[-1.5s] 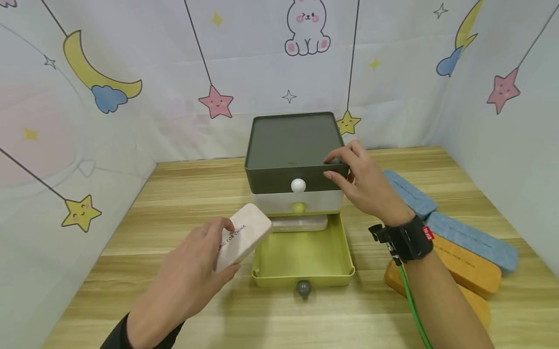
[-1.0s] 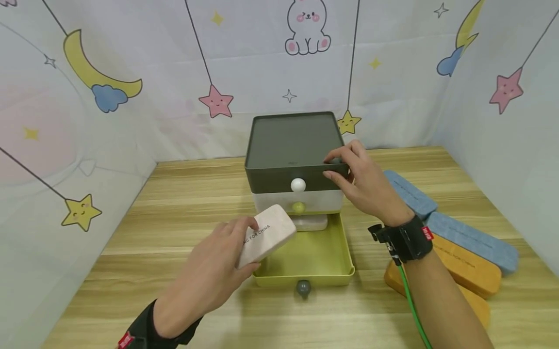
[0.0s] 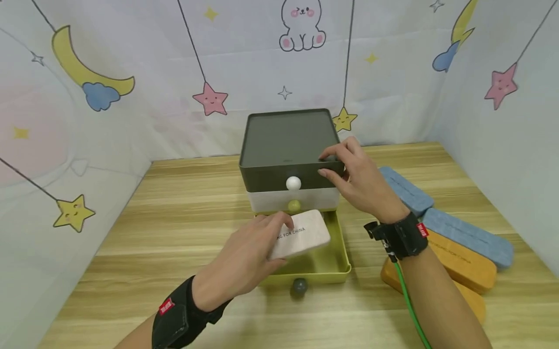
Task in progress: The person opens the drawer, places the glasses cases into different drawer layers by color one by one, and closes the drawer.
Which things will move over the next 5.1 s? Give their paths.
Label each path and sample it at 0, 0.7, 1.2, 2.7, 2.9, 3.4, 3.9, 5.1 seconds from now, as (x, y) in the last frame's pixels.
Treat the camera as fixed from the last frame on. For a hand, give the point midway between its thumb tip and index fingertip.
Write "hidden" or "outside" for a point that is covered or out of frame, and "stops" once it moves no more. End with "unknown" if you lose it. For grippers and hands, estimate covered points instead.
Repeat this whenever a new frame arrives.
beige glasses case: (295, 236) (300, 246) (299, 249) (295, 249) stops
left hand: (284, 244) (293, 251) (294, 254) (288, 251) (292, 250) (298, 272) (292, 288) (293, 283)

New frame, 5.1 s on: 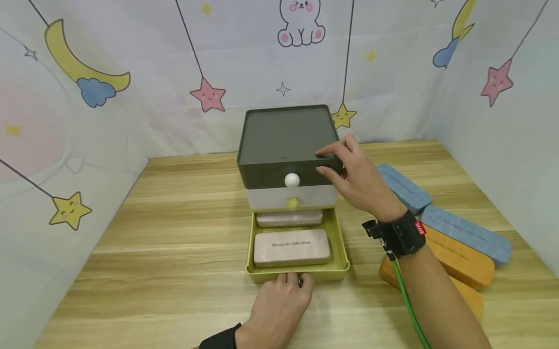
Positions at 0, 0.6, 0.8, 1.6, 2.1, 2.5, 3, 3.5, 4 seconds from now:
beige glasses case: (292, 247) (292, 247) (292, 246) (289, 236) (289, 231) (289, 225) (289, 221) (290, 219) (289, 216)
yellow-green drawer with dark knob: (298, 269) (298, 268) (298, 267) (295, 255) (295, 249) (295, 243) (295, 238) (295, 231) (293, 224)
left hand: (292, 281) (293, 279) (293, 279) (289, 269) (290, 262) (289, 255) (290, 246) (290, 242) (289, 233)

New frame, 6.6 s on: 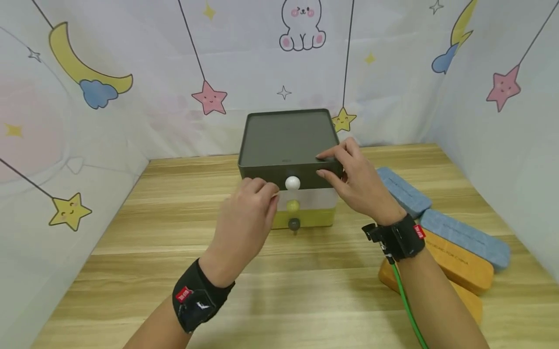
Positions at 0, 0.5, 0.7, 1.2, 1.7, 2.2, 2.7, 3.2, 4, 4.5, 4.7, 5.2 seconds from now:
white drawer with yellow knob: (293, 200) (293, 200) (293, 200) (293, 200) (293, 200) (293, 200) (293, 200) (292, 201) (293, 206) (294, 210) (294, 211) (294, 216)
left hand: (273, 196) (239, 165) (238, 167) (241, 170) stops
right hand: (313, 167) (313, 168) (313, 168) (312, 168) (314, 169) (314, 174) (291, 215) (284, 213) (284, 219) (285, 227) (286, 231) (287, 240)

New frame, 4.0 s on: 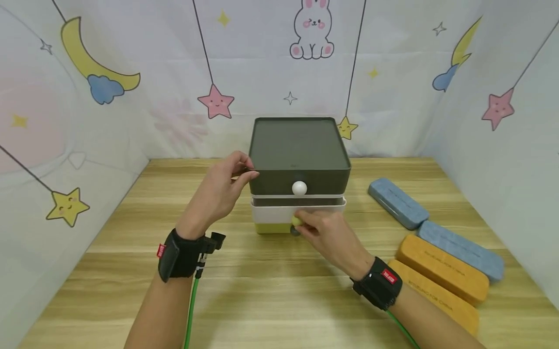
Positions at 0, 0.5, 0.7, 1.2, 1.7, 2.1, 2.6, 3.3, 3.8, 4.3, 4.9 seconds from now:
white drawer with yellow knob: (298, 210) (299, 214) (299, 215) (299, 220) (300, 225) (301, 229) (300, 231) (301, 235) stops
right hand: (290, 223) (290, 231) (291, 235) (292, 243) (294, 256) (295, 263) (295, 271) (294, 281) (294, 291) (295, 290) (308, 290)

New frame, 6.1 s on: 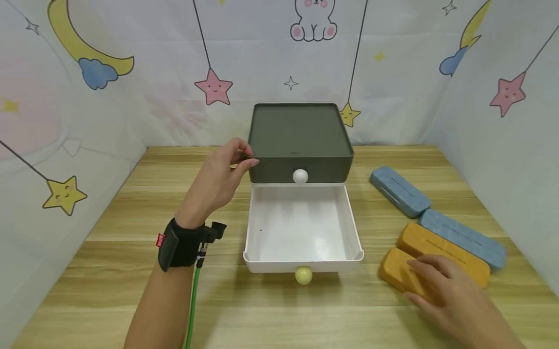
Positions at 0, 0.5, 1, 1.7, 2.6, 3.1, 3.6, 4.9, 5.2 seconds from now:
orange glasses case: (425, 284) (425, 285) (425, 282) (418, 262) (373, 237) (348, 221) (325, 213) (299, 213) (297, 212)
right hand: (398, 278) (401, 279) (401, 277) (400, 261) (359, 239) (334, 231) (316, 223) (287, 220) (284, 218)

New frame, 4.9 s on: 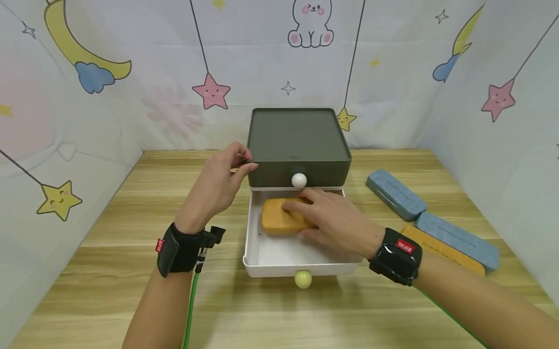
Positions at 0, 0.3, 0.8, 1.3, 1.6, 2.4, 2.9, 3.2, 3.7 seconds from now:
orange glasses case: (299, 216) (297, 215) (297, 214) (295, 208) (295, 206) stops
right hand: (286, 223) (284, 221) (291, 219) (294, 216) (295, 212) (299, 207) (308, 212) (324, 214) (360, 212)

